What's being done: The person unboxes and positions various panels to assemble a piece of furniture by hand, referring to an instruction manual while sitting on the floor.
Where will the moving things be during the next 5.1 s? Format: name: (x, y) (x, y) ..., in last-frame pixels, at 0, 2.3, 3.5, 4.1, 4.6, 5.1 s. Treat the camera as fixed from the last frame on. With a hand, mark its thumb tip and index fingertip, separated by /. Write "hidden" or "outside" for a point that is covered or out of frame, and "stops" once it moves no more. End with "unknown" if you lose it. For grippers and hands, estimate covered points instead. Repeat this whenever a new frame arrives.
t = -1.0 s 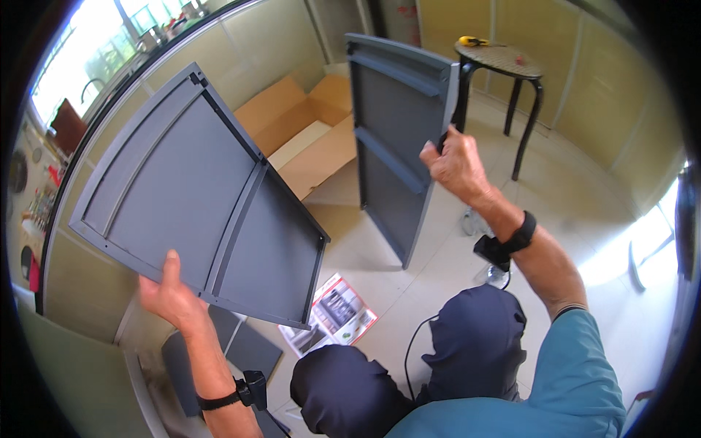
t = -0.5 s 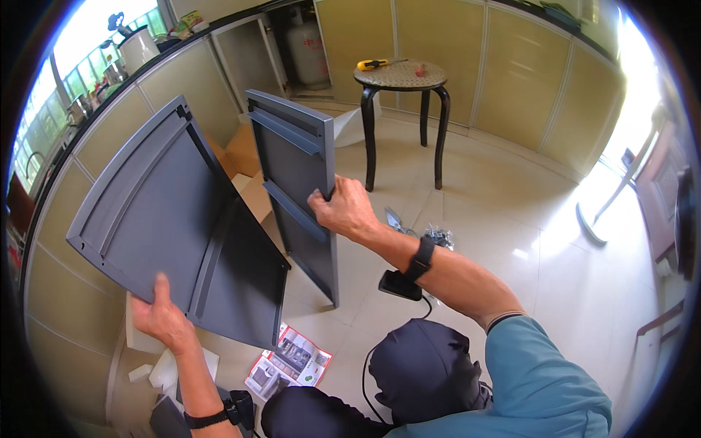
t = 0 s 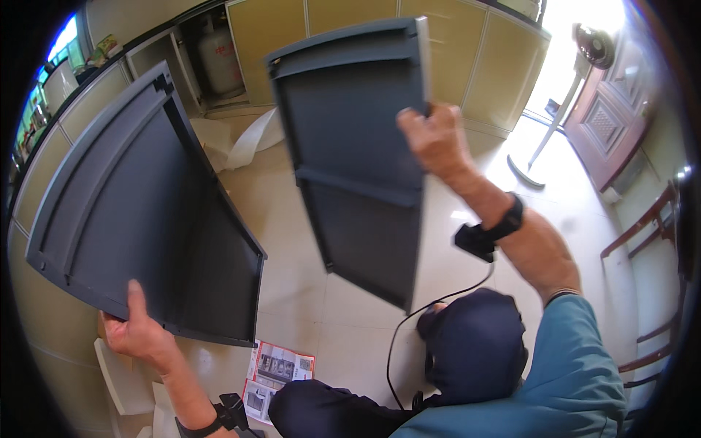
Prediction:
dark gray ribbed side panel: (148, 224) (498, 136) (471, 79) (498, 68) (487, 57) (485, 56)
dark gray ribbed side panel: (353, 164) hidden (507, 94) (530, 82) (522, 72) (522, 70)
left hand: (130, 279)/(122, 279) (495, 96)/(493, 105) (467, 89)/(465, 87) (497, 74)/(494, 72) (485, 63)/(483, 61) (483, 62)/(481, 58)

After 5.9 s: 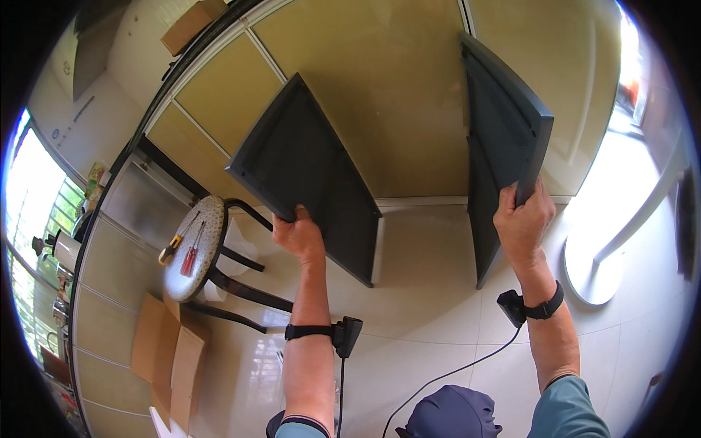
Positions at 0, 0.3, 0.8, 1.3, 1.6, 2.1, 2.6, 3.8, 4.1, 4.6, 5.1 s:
dark gray ribbed side panel: (310, 177) (296, 179) (297, 180) (295, 182) (295, 182) (295, 182) (294, 183) (300, 185) stops
dark gray ribbed side panel: (498, 153) (491, 151) (490, 153) (490, 158) (490, 157) (487, 159) (486, 166) (514, 162) (515, 162) (513, 170) (511, 172)
left hand: (298, 207)/(290, 202) (285, 205)/(278, 200) (285, 199)/(275, 195) (286, 198)/(268, 198) (284, 197)/(267, 197) (285, 201)/(265, 199) (291, 207)/(265, 204) (347, 318)/(332, 309) (363, 332)/(350, 321) (354, 348)/(344, 340) (341, 349)/(331, 342)
right hand: (514, 186)/(520, 170) (509, 185)/(512, 174) (507, 185)/(509, 182) (506, 187)/(509, 184) (506, 187)/(509, 184) (504, 186)/(507, 185) (499, 188)/(505, 182) (529, 193)/(531, 184) (527, 196)/(534, 174) (519, 201)/(527, 184) (516, 200)/(522, 186)

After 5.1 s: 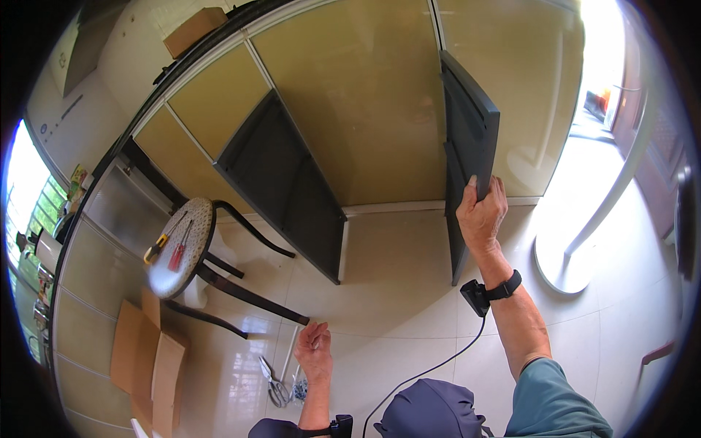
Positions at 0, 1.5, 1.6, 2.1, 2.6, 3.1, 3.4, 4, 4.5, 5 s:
dark gray ribbed side panel: (468, 159) (468, 161) (463, 162) (458, 162) (444, 171) (447, 167) (451, 166) (468, 162) (468, 162) (454, 175)
left hand: (326, 331)/(316, 325) (318, 335)/(311, 328) (318, 335)/(311, 329) (322, 336)/(316, 331) (324, 344)/(320, 340) (325, 341)/(321, 336) (326, 346)/(323, 341) (333, 341)/(329, 336) (334, 341)/(331, 336) (318, 350)/(316, 345)
right hand: (473, 181)/(478, 169) (477, 187)/(480, 176) (474, 188)/(476, 178) (462, 187)/(469, 172) (447, 193)/(457, 175) (452, 190)/(461, 169) (452, 195)/(465, 172) (460, 195)/(479, 173) (461, 199)/(480, 176) (490, 256)/(505, 220)

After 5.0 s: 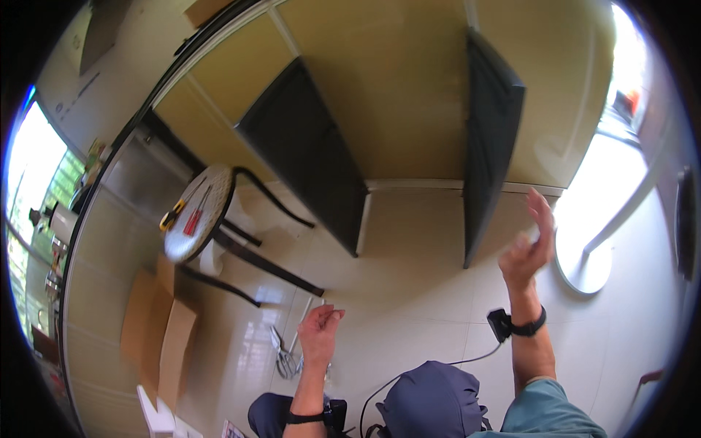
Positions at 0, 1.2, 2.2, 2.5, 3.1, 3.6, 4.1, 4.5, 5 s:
left hand: (332, 314)/(330, 310) outside outside outside outside outside outside outside outside
right hand: (520, 230)/(537, 196) (243, 433)/(242, 421) (258, 411)/(262, 406) (239, 394)/(239, 386) (199, 414)/(197, 410) (191, 424)/(191, 420) (195, 432)/(193, 428) (193, 433)/(194, 432) (203, 437)/(205, 437)

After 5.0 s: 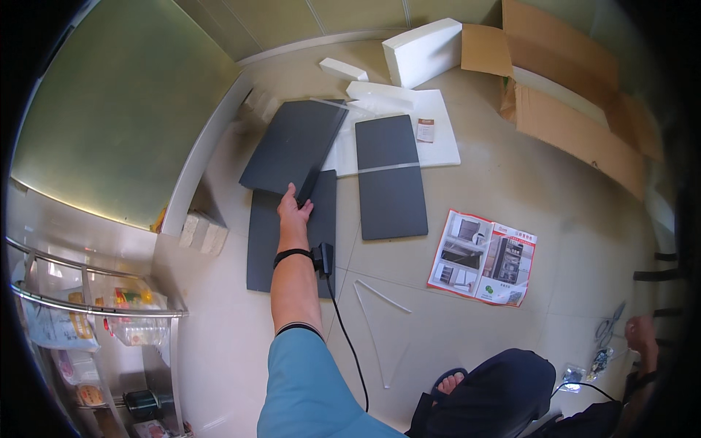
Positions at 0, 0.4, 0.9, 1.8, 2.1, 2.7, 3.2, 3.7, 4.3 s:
stack of gray shelf panels: (294, 148) (289, 143) (291, 138) (425, 198) (561, 255) (563, 263) (571, 261) (576, 257) (580, 259)
left hand: (287, 183)/(293, 193) (295, 164)/(302, 170) (286, 157)/(285, 159) (425, 300)/(426, 281) (589, 312)/(593, 282) (583, 291)/(589, 278) (588, 289)/(591, 277) (589, 279)/(588, 268) (595, 279)/(589, 268)
right hand: (631, 326)/(631, 330) (631, 325)/(631, 327) (637, 313)/(638, 311) unknown

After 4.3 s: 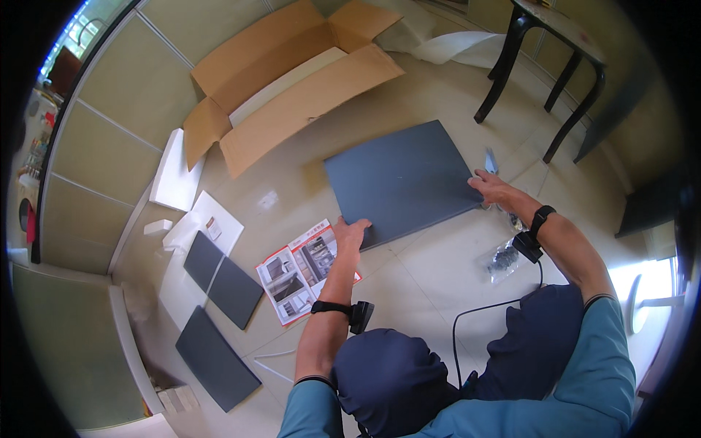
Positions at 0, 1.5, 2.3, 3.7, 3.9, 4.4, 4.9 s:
stack of gray shelf panels: (402, 182) (374, 172) stops
gray rimmed shelf panel: hidden (514, 208) (519, 208) (670, 161) (665, 185) (655, 193) (648, 197)
left hand: (366, 222)/(357, 217) (455, 289)/(475, 277) (458, 295)/(477, 286) unknown
right hand: (468, 181)/(475, 174) (553, 147)/(533, 153) (565, 158)/(543, 160) (663, 216)/(651, 204) (660, 231)/(650, 219) (659, 239)/(646, 238) (659, 238)/(651, 241)

